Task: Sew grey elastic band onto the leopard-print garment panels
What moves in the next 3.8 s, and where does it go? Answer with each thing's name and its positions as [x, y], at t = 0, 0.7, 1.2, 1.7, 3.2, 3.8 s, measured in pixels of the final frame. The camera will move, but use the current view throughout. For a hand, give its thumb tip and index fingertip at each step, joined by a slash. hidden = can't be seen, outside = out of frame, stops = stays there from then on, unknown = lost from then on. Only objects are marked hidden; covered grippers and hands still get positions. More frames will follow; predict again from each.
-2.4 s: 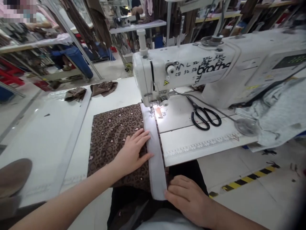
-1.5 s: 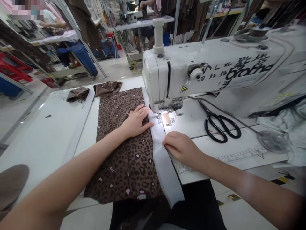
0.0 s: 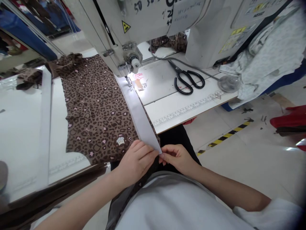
leopard-print garment panel: [96, 112] [95, 114] [92, 112] [88, 108] [85, 86] [84, 86]
grey elastic band: [136, 112] [136, 109] [132, 112] [133, 110] [120, 85] [122, 88]
left hand: [154, 157]/[160, 154] [158, 156]/[162, 156] [119, 124]/[115, 110] [132, 125]/[133, 116] [125, 95]/[128, 91] [129, 109]/[134, 100]
right hand: [159, 155]/[159, 160] [165, 153]/[159, 151] [157, 154]/[152, 157] [156, 150]/[152, 155] [133, 95]/[133, 100] [137, 100]/[133, 101]

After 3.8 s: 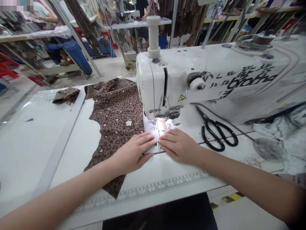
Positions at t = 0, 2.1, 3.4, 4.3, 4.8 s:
leopard-print garment panel: [116, 121] [59, 154] [93, 129] [83, 125] [84, 126]
grey elastic band: [150, 128] [44, 204] [85, 155] [79, 150] [80, 149]
left hand: [152, 153]/[158, 142] [29, 158]/[32, 160] [150, 147]/[154, 139] [147, 140]/[155, 133] [148, 138]/[155, 130]
right hand: [163, 146]/[158, 145] [98, 213]/[96, 169] unknown

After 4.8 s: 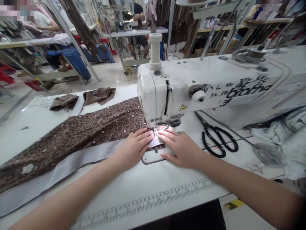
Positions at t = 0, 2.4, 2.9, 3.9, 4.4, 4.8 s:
leopard-print garment panel: [84, 135] [8, 209] outside outside outside outside
grey elastic band: [79, 160] outside outside outside outside outside
black scissors: [215, 135] hidden [176, 218] [163, 223] outside [189, 218]
left hand: [149, 145]/[155, 137] [123, 205]/[128, 190] outside outside outside outside

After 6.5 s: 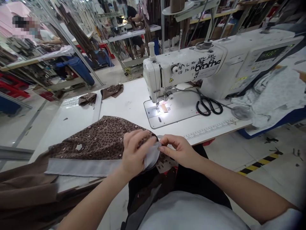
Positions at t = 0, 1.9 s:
leopard-print garment panel: [98, 141] [90, 185]
grey elastic band: [96, 168] [141, 191]
left hand: [150, 148]/[155, 137] [137, 166]/[138, 166]
right hand: [159, 147]/[160, 150] [168, 179]/[172, 182]

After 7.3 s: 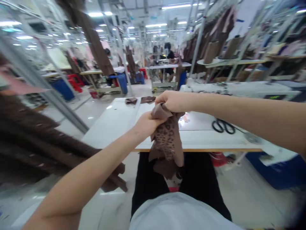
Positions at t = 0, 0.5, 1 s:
leopard-print garment panel: [166, 141] [156, 158] [160, 173]
right hand: [166, 99]/[168, 98] [199, 160]/[197, 160] [173, 155]/[173, 155]

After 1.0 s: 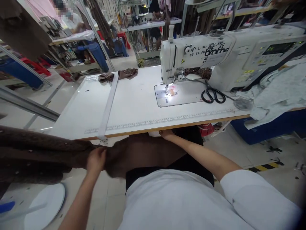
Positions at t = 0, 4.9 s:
leopard-print garment panel: [143, 153] [143, 114]
left hand: [113, 148]/[114, 146] [197, 122]/[189, 131]
right hand: [156, 133]/[156, 133] [208, 148]/[197, 142]

